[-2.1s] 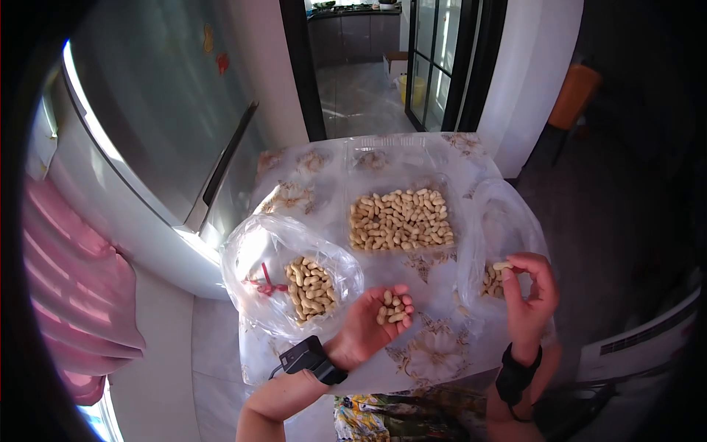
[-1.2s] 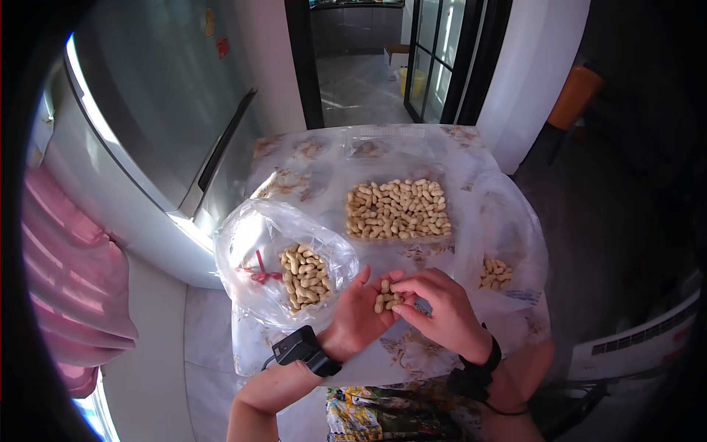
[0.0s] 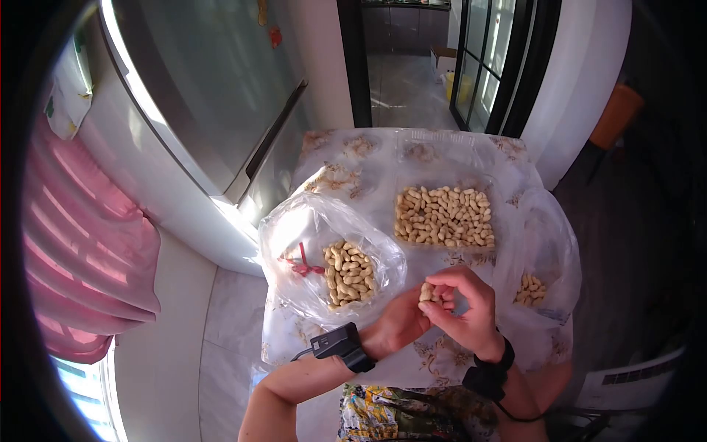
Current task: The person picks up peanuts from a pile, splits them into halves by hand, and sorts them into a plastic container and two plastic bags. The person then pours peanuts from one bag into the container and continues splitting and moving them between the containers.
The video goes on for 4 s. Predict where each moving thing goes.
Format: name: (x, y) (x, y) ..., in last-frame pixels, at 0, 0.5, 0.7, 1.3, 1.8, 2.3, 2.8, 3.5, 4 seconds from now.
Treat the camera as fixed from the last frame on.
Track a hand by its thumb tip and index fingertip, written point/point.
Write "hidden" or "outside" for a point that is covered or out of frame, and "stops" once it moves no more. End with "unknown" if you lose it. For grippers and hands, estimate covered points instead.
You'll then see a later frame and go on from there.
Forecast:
handful of peanuts: (439, 297) (433, 302) (431, 305) (427, 304) (428, 304) (435, 316) hidden hidden hidden
peanut in shell: hidden hidden hidden (432, 284) (434, 280) (446, 299) (397, 330) (405, 350) (405, 354)
left hand: (428, 284)/(447, 284) (423, 290)/(439, 286) (423, 277)/(442, 287) (417, 271)/(439, 286) (421, 275)/(440, 286) (437, 286)/(447, 311) (379, 319)/(404, 340) (395, 341)/(407, 357) (397, 346)/(408, 358)
right hand: (426, 302)/(432, 279) (391, 287)/(389, 266) (434, 281)/(434, 265) (435, 287)/(434, 276) (436, 283)/(435, 276) (472, 302)/(471, 282) (337, 400)/(343, 365) (448, 370)/(466, 324) (465, 329)/(479, 287)

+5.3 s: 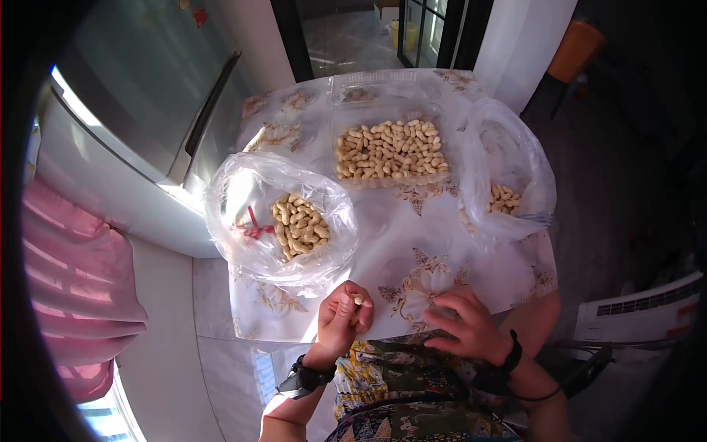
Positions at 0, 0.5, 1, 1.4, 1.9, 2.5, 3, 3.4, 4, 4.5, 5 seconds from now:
peanut in shell: (358, 301) (360, 300) (362, 302) (363, 301) (387, 224) (401, 205) (408, 203) hidden hidden hidden hidden
left hand: (342, 293)/(366, 304) (344, 293)/(368, 302) (346, 295)/(371, 303) (351, 292)/(373, 302) (370, 212)/(393, 239) (377, 204)/(402, 228) (383, 207)/(403, 224) (403, 225)/(409, 213) (401, 215)/(411, 208) (390, 210)/(405, 217) (387, 207)/(401, 225)
right hand: (433, 332)/(430, 314) (441, 333)/(440, 330) (329, 255)/(324, 242) (388, 195)/(383, 171) (399, 209)/(396, 194) (403, 214)/(407, 196) (413, 213)/(418, 199) (515, 180)/(519, 169) (464, 195)/(481, 150) (398, 213)/(392, 200) (402, 212)/(401, 199)

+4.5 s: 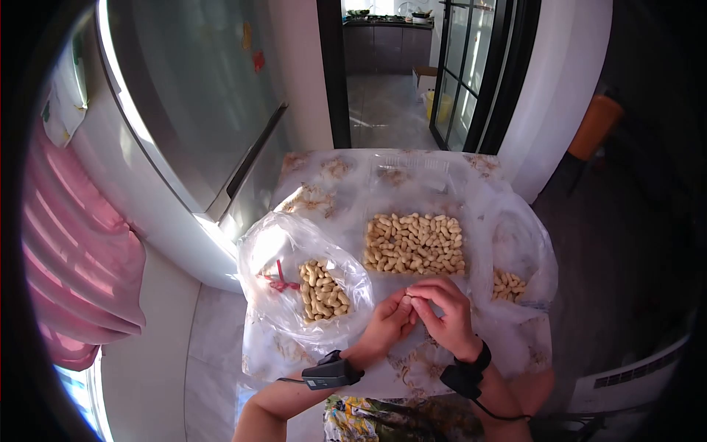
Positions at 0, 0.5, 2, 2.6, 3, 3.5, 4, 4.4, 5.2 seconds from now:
peanut in shell: (407, 298) (417, 294) (416, 297) (415, 296) (419, 291) (419, 291) (338, 299) hidden hidden
left hand: (408, 294)/(419, 302) (406, 292)/(415, 307) (413, 301)/(420, 301) (414, 298)/(422, 301) (410, 296)/(415, 291) (416, 301)/(421, 298) (405, 324)/(413, 310) (419, 327)/(424, 317) (414, 297)/(421, 302)
right hand: (415, 299)/(413, 289) (419, 299)/(420, 289) (420, 296)/(424, 289) (418, 297)/(424, 290) (422, 296)/(426, 286) (423, 296)/(427, 286) (354, 307)/(350, 296) (362, 341)/(354, 313) (409, 293)/(412, 286)

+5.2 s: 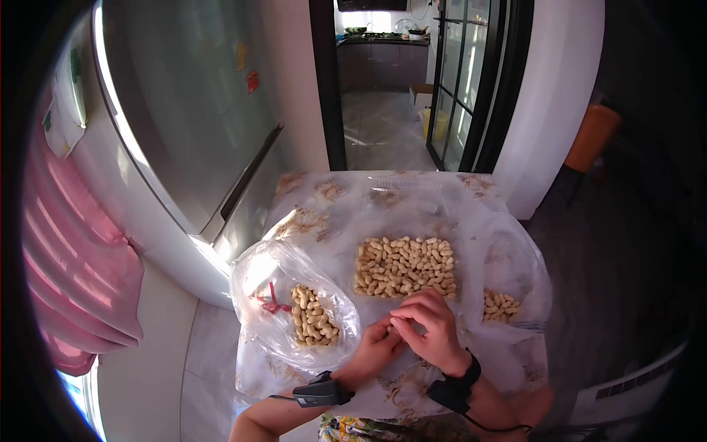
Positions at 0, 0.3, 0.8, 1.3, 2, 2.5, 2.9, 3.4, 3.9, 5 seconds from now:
peanut in shell: (391, 324) (393, 316) (387, 319) (387, 316) (405, 312) (394, 320) (392, 318) (391, 318) (419, 304) (335, 334)
left hand: (403, 321)/(410, 326) (394, 317)/(405, 327) (391, 315)/(403, 331) (385, 312)/(399, 326) (384, 311)/(401, 329) (396, 318)/(401, 313) (398, 319)/(397, 323) (398, 319)/(395, 323) (405, 331)/(407, 320) (364, 320)/(358, 315)
right hand: (396, 319)/(399, 313) (401, 317)/(403, 309) (395, 319)/(407, 316) (393, 324)/(398, 315) (404, 315)/(409, 306) (403, 317)/(408, 311) (401, 321)/(403, 315) (399, 321)/(402, 314) (421, 305)/(426, 298) (352, 342)/(341, 334)

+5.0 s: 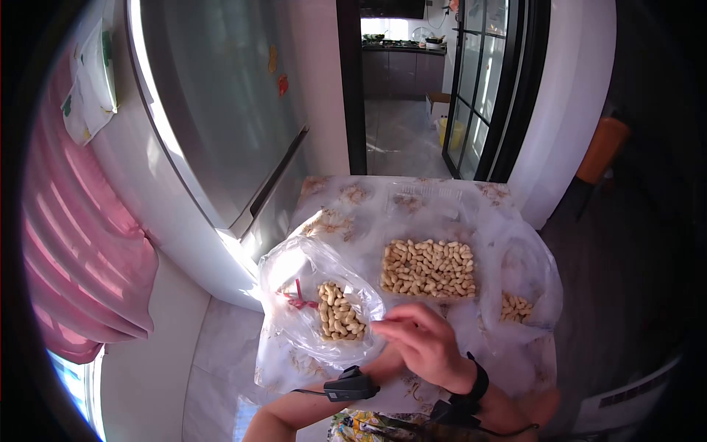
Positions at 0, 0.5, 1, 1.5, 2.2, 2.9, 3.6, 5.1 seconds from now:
left hand: (394, 315)/(389, 310) (435, 324)/(435, 319) (423, 324)/(422, 312) (423, 314)/(435, 327) (434, 325)/(434, 314) (431, 321)/(431, 325) (429, 320)/(429, 324) (426, 316)/(433, 328)
right hand: (388, 333)/(380, 324) (354, 350)/(349, 344) (375, 322)/(371, 315) (433, 326)/(437, 315) (445, 316)/(447, 308) (440, 323)/(445, 317) (436, 327)/(441, 320) (435, 329)/(439, 320)

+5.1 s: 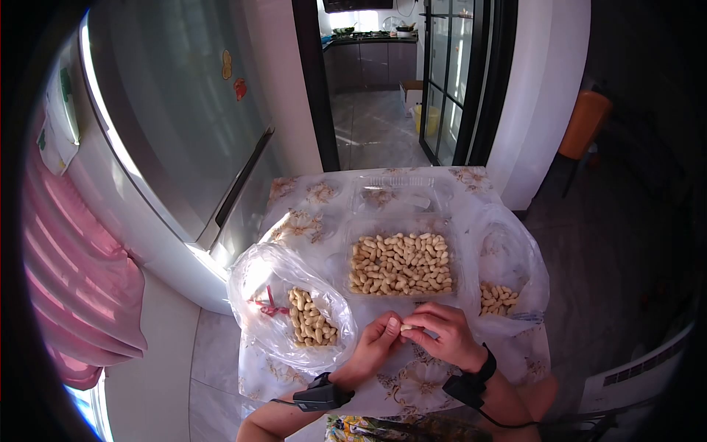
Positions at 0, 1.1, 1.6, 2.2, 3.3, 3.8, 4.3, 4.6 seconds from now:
peanut in shell: (407, 327) (405, 322) (407, 322) (407, 325) (410, 311) (331, 348) hidden hidden
left hand: (395, 318)/(405, 329) (402, 324)/(404, 320) (399, 318)/(405, 321) (395, 316)/(402, 331) (395, 333)/(402, 320) (401, 314)/(389, 315) (397, 316)/(400, 309) (399, 318)/(411, 312)
right hand: (405, 332)/(409, 322) (408, 326)/(406, 316) (411, 326)/(412, 318) (405, 331)/(410, 321) (414, 316)/(415, 308) (346, 356)/(334, 350) (370, 328)/(364, 313) (417, 310)/(414, 301)

